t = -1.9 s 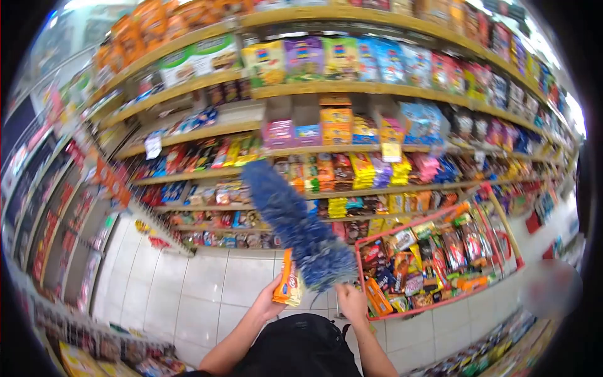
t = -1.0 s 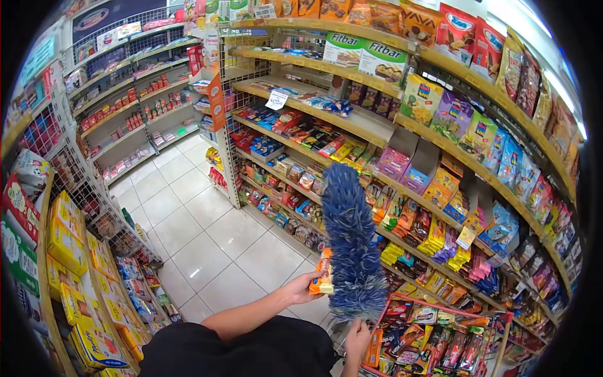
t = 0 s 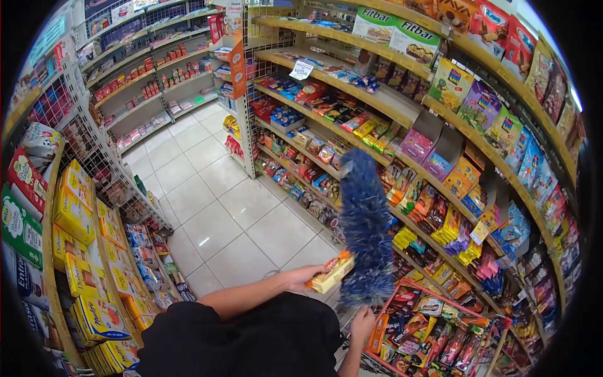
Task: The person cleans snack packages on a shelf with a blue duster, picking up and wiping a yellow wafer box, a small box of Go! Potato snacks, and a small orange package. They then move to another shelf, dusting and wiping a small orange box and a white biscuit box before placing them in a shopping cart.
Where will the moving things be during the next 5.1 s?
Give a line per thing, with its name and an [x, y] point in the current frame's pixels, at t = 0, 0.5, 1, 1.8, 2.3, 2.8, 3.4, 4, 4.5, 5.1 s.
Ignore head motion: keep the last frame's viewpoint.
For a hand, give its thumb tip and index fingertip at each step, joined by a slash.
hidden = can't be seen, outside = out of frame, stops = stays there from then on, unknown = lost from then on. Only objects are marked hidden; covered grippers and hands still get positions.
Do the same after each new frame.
blue feather duster: [366, 231] [354, 237] [323, 243] [311, 239] [326, 238] [331, 238] [331, 235] [351, 239] [347, 237] [357, 239]
orange and yellow Go! Potato pack: [332, 273] [319, 265] [301, 279] [299, 263] [306, 270] [307, 255] [305, 253] [332, 248] [328, 257] [338, 249]
left hand: [327, 266]/[333, 275] [317, 260]/[327, 268] [315, 253]/[322, 267] [308, 234]/[325, 244] [322, 262]/[323, 261] [316, 235]/[324, 243] [322, 239]/[329, 243] [341, 235]/[356, 244] [343, 242]/[357, 252] [358, 238]/[370, 250]
right hand: [363, 306]/[360, 314] [354, 305]/[350, 312] [347, 305]/[346, 314] [343, 298]/[340, 307] [350, 299]/[344, 309] [355, 301]/[350, 310] [353, 307]/[346, 315] [364, 309]/[359, 314] [362, 312]/[357, 317] [358, 315]/[351, 319]

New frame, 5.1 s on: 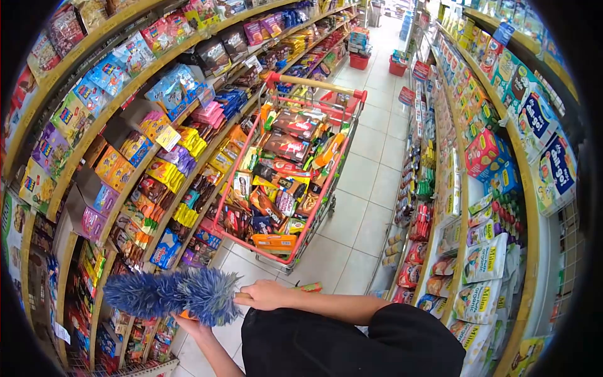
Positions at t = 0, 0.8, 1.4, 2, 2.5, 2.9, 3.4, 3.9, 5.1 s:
blue feather duster: [177, 294] [187, 305] [239, 213] [233, 218] [220, 218] [220, 218] [220, 218] [220, 218] [236, 224]
orange and yellow Go! Potato pack: [188, 315] [191, 326] [207, 333] [180, 297] [145, 251] [135, 235] stops
left hand: [169, 305]/[178, 288] [174, 320]/[177, 311] [197, 333]/[201, 323] [173, 300]/[176, 296] [132, 270]/[140, 261] [132, 240]/[139, 241] [133, 248]/[143, 248] [168, 264]/[175, 267] [197, 233]/[201, 244]
right hand: [237, 301]/[248, 300] [241, 295]/[251, 291] [277, 239]/[284, 232] [261, 237]/[264, 220] [134, 236]/[137, 232] [137, 237]/[144, 232] [135, 235]/[139, 230] [203, 255]/[210, 261] [297, 237]/[301, 228]

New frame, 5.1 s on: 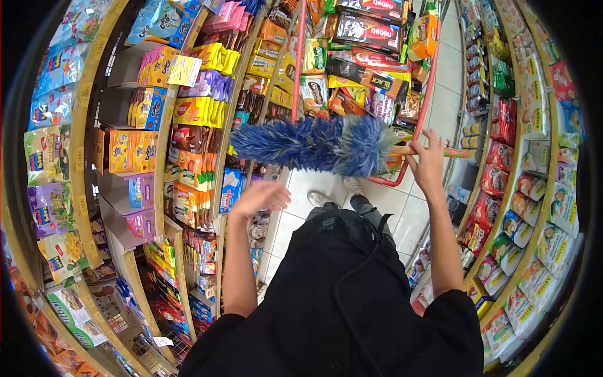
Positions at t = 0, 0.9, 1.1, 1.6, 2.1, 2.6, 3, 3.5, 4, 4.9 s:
blue feather duster: [318, 145] [472, 117] [460, 146] [437, 208] [438, 189] [437, 200] [466, 108] [286, 202] [271, 338] [267, 335]
white and brown Go! Potato pack: [314, 94] [314, 94] [314, 94] [314, 94] [315, 95] [297, 73] [252, 148] [243, 274] [285, 344] [286, 356]
left hand: [280, 182]/[287, 192] [327, 235]/[330, 230] [329, 235]/[332, 230] [323, 210]/[321, 209] [318, 89]/[315, 72] [293, 74]/[279, 61] [232, 164]/[242, 153] [229, 292]/[231, 275] [276, 346]/[273, 342] [289, 365]/[286, 363]
right hand: [410, 157]/[414, 145] [464, 203]/[468, 205] [449, 219]/[453, 223] [424, 252]/[420, 261] [420, 242]/[420, 248] [424, 246]/[423, 253] [464, 202]/[469, 203] [355, 206]/[351, 198] [276, 328]/[282, 315] [277, 335]/[283, 322]

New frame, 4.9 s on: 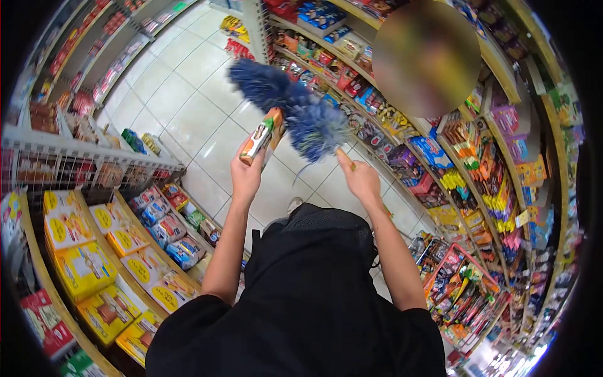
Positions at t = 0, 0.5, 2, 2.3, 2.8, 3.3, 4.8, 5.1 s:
blue feather duster: [290, 108] [270, 100] [270, 113] [296, 108] [287, 104] [253, 135] [268, 134] [300, 115]
white and brown Go! Potato pack: [263, 136] [267, 144] [277, 156] [293, 150] [302, 146] [277, 172] hidden [272, 137]
left hand: [261, 148]/[256, 136] [256, 149]/[255, 141] [257, 163]/[267, 164] [273, 160]/[285, 159] [280, 139]/[297, 133] [243, 144]/[268, 141] [242, 132]/[263, 131] [238, 133]/[259, 128]
right hand: [340, 161]/[349, 175] [336, 172]/[343, 185] [343, 187]/[351, 197] [354, 185]/[359, 197] [355, 195]/[361, 207] [331, 196]/[343, 205] [342, 205]/[350, 214] [350, 198]/[355, 211]

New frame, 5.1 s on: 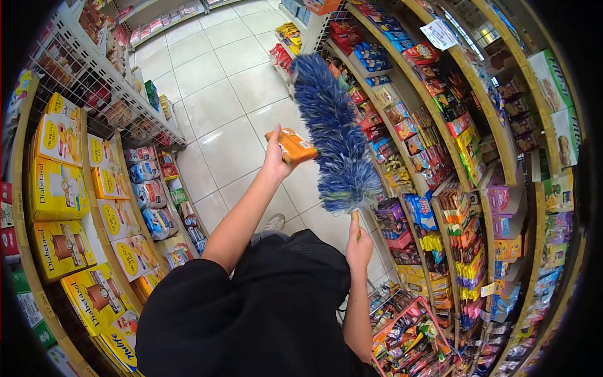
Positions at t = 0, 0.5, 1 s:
white and brown Go! Potato pack: [293, 146] [298, 147] [291, 176]
left hand: [277, 127]/[298, 131] [285, 131]/[296, 132] [292, 156]/[304, 164]
right hand: [355, 222]/[352, 235] [360, 217]/[357, 231] [356, 209]/[358, 224]

